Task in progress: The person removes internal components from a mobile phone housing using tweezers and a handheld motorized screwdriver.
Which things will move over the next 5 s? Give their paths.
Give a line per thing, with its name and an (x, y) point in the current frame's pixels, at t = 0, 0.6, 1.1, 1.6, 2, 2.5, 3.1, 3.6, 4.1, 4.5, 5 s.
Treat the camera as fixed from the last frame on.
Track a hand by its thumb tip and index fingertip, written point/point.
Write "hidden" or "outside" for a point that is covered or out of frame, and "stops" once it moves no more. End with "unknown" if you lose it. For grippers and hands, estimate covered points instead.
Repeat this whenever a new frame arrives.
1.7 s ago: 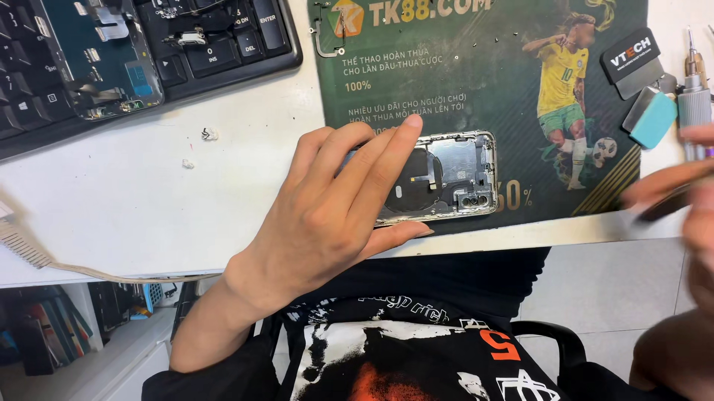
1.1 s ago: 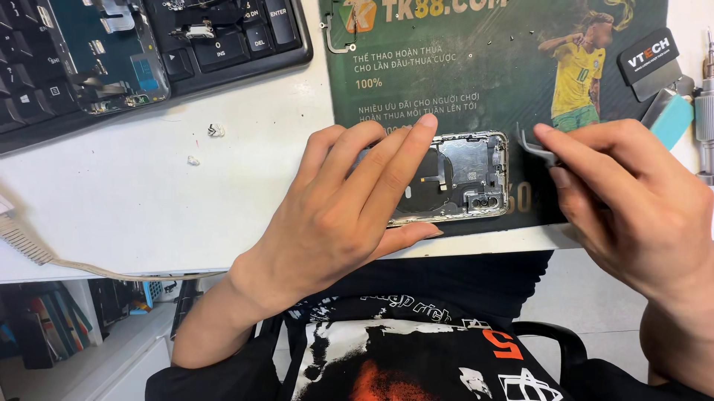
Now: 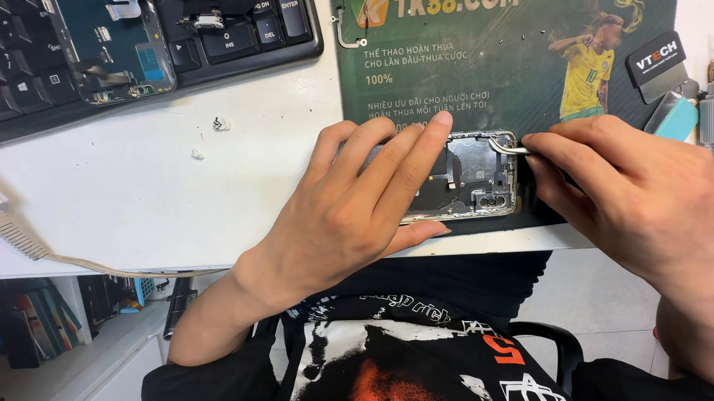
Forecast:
curved metal tweezers: (527, 151) (514, 153) (515, 153) (528, 141) (507, 158) (569, 147) (549, 147) (566, 144) (566, 138) (502, 153) (486, 156)
left hand: (457, 219)/(437, 121) (457, 219)/(436, 123) (458, 218)/(433, 119) (454, 218)/(432, 121) (447, 221)/(430, 134) (445, 220)/(431, 142) (448, 219)/(429, 144) (445, 221)/(425, 142) (448, 220)/(424, 138) (453, 233)/(421, 115) (445, 236)/(416, 115)
right hand: (531, 148)/(528, 138) (520, 156)/(517, 144) (524, 155)/(517, 142) (502, 139)/(494, 131) (505, 147)/(479, 133) (534, 158)/(548, 131) (542, 154)/(544, 139) (539, 145)/(539, 135) (535, 148)/(544, 124) (482, 148)/(466, 126) (462, 133)/(464, 133)

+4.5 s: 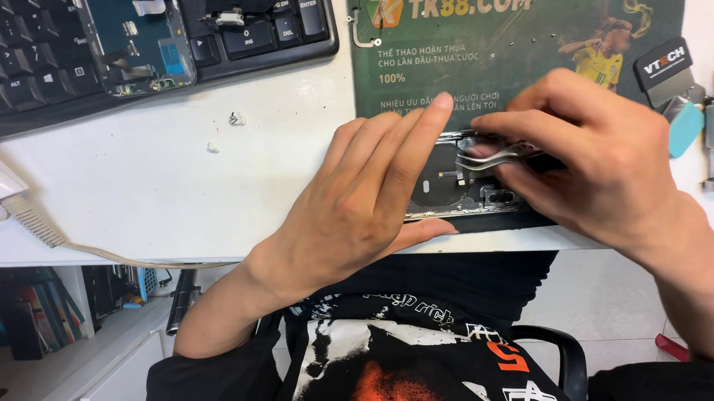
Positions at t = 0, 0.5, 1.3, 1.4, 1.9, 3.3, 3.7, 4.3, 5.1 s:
curved metal tweezers: (511, 153) (495, 156) (525, 162) (517, 160) (514, 154) (517, 155) (529, 206) (502, 206) (483, 206)
right hand: (491, 147)/(475, 125) (471, 133)/(474, 133) (530, 167)/(531, 149) (526, 161)/(522, 151) (520, 161)/(512, 135) (517, 163)/(518, 138) (531, 215)/(523, 215) (508, 207)/(483, 188) (488, 201)/(474, 194)

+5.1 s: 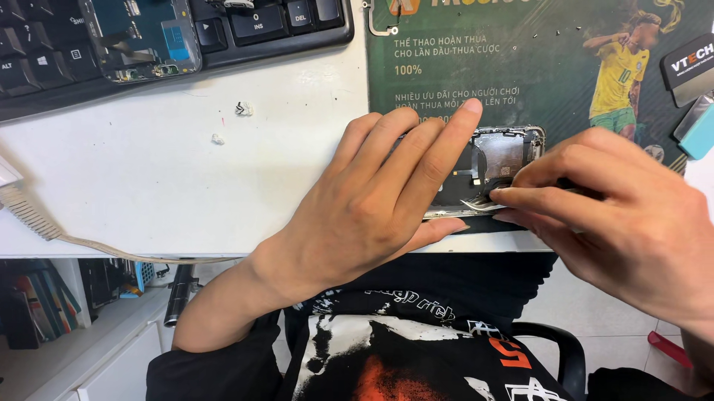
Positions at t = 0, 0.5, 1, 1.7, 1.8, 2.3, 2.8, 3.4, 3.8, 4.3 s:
curved metal tweezers: (500, 206) (491, 212) (495, 208) (540, 218) (540, 219) (545, 220) (548, 220) (566, 226) (569, 219) (586, 199)
black wireless charging coil with flex cable: (457, 175) (457, 175) (457, 175) (481, 170) (481, 170) (486, 167) (492, 167) (503, 165) (493, 165) (454, 207)
left hand: (466, 224)/(464, 111) (479, 218)/(467, 114) (482, 222)/(464, 117) (463, 163)/(457, 165) (462, 163)/(459, 162) (461, 151)/(451, 163) (466, 159)/(457, 170) (470, 179)/(470, 157) (451, 168)/(464, 155) (453, 205)/(460, 190)
right hand: (505, 201)/(490, 194) (496, 217)/(494, 192) (492, 214)/(499, 197) (525, 220)/(536, 206) (526, 219)/(538, 209) (526, 220)/(539, 206) (527, 220)/(541, 206) (546, 226)/(568, 211) (549, 217)/(566, 203) (571, 203)/(585, 189)

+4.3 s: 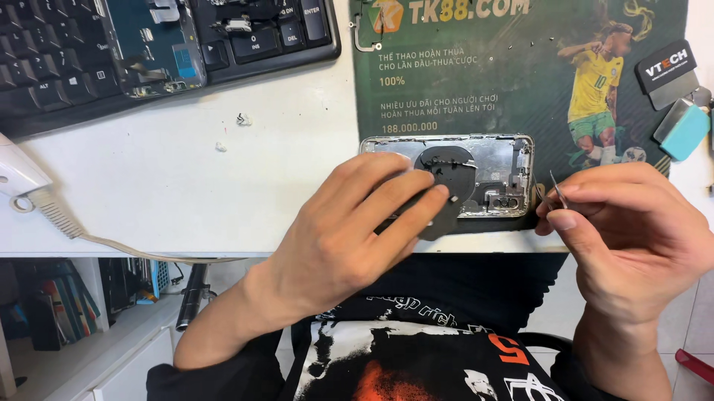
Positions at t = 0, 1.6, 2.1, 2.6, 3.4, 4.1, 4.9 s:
curved metal tweezers: (563, 200) hidden (548, 160) stops
silver screwdriver: hidden hidden hidden hidden (415, 195) (393, 195) (386, 195)
black wireless charging coil with flex cable: (427, 207) (420, 190) stops
left hand: (426, 205)/(432, 191) (409, 234)/(377, 127) (416, 230)/(385, 131) (413, 239)/(380, 136) (399, 247)/(376, 122) (410, 245)/(377, 123) (408, 245)/(378, 124)
right hand: (549, 204)/(562, 191) (482, 139)/(446, 128) unknown

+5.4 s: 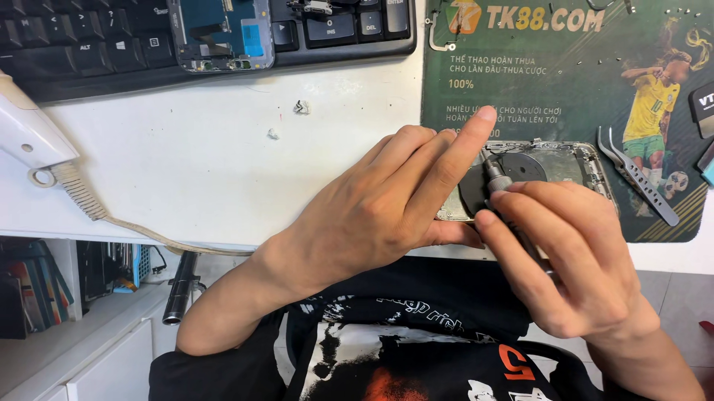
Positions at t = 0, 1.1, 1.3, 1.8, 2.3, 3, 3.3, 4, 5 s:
silver phone housing: (522, 182) (517, 181) (523, 181) (514, 183) (506, 186) stops
silver screwdriver: (508, 200) (510, 201) (513, 212) (536, 194) (594, 192) (637, 198) (641, 195) (648, 190) (671, 190)
black wireless charging coil with flex cable: (482, 192) (482, 192) (482, 192) (482, 192) (482, 192) (482, 192) (482, 192) (510, 187) hidden
left hand: (491, 242)/(481, 120) (486, 248)/(475, 118) (487, 246)/(477, 115) (469, 247)/(476, 121) (486, 220)/(492, 140) (482, 70)/(465, 102) (461, 70)/(470, 81) (511, 190)/(482, 200) (463, 3)/(475, 69)
right hand: (474, 223)/(479, 215) (491, 221)/(482, 201) (514, 232)/(480, 206) (558, 234)/(531, 217) (616, 211)/(636, 191) (654, 214)/(680, 197) (660, 213)/(686, 193) (672, 205)/(697, 184) (692, 203)/outside

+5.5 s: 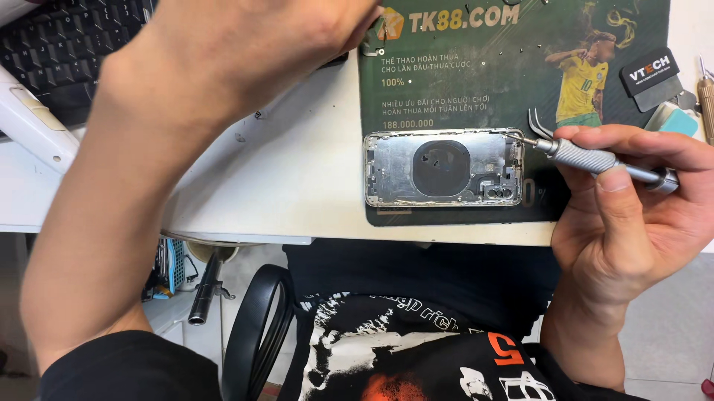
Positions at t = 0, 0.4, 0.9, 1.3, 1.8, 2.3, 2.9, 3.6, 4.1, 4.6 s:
silver phone housing: (444, 168) (444, 168) (444, 168) (444, 168) (444, 168) (444, 168) (436, 173) (453, 193) (465, 213) (453, 211)
silver screwdriver: (588, 158) (589, 159) (586, 160) (586, 160) (585, 163) (609, 162) (636, 163) (641, 180) (632, 190) (635, 191)
black wireless charging coil with flex cable: hidden hidden (378, 44) (368, 52) (357, 61) (347, 45) stops
right hand: (602, 170)/(634, 149) (602, 171)/(635, 150) (603, 172)/(636, 151) (599, 172)/(633, 150) (600, 175)/(632, 151) (623, 175)/(668, 148) (646, 176)/(694, 149) (687, 177)/(705, 139) (684, 179)/(691, 147) (683, 182)/(693, 150)

